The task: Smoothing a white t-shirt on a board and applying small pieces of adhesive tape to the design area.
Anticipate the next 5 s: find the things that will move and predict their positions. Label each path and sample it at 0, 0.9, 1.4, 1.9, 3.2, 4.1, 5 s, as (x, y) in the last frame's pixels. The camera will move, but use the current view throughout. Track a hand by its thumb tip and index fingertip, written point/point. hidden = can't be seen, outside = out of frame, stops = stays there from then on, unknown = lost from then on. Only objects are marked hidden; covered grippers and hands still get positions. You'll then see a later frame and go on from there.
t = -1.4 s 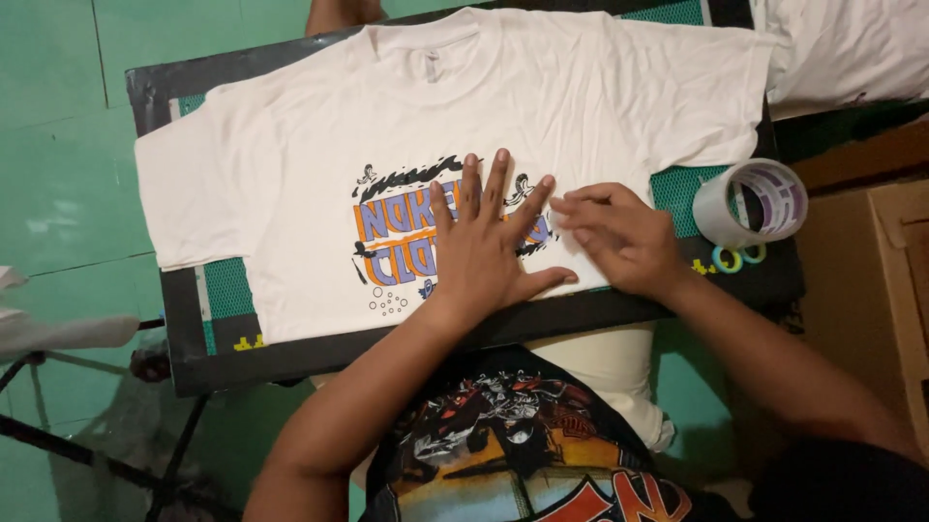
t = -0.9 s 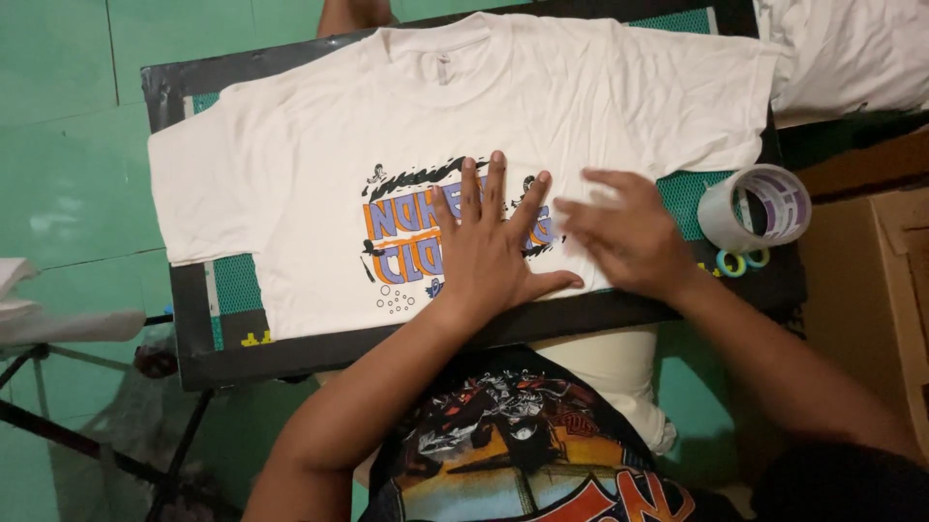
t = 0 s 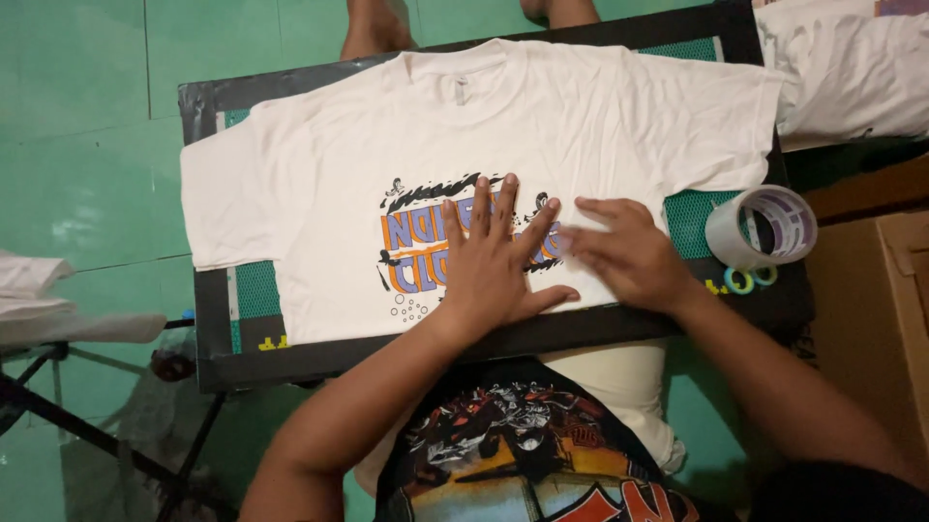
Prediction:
small piece of clear adhesive tape: (565, 241) (578, 224) (572, 232) (565, 243) stops
right hand: (579, 255)/(569, 248) (585, 248)/(573, 239) (586, 252)/(572, 244) (575, 260)/(567, 251) (563, 274)/(554, 265) (569, 268)/(559, 261) (573, 266)/(562, 258)

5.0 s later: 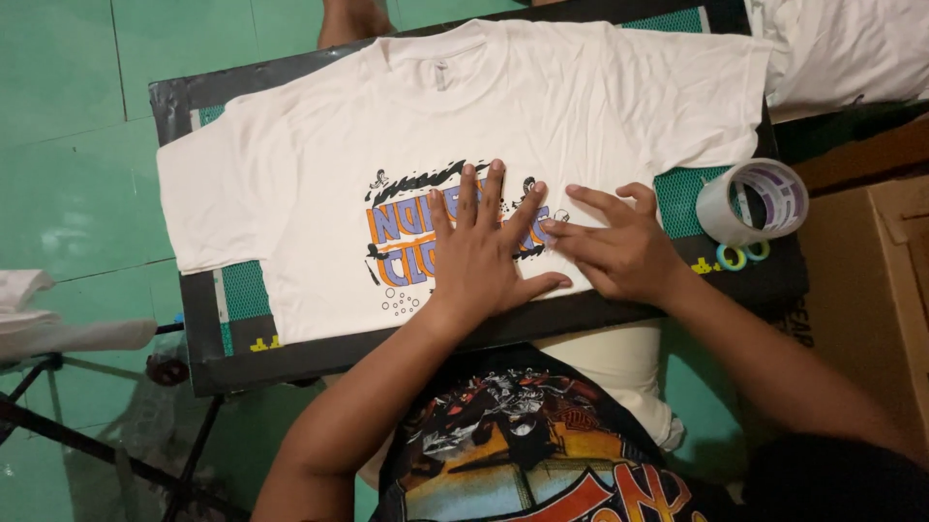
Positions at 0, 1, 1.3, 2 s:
small piece of clear adhesive tape: (549, 235) (551, 229) (545, 241) (571, 208)
right hand: (562, 253)/(551, 246) (570, 242)/(557, 236) (557, 260)/(552, 255) (582, 228)/(566, 221)

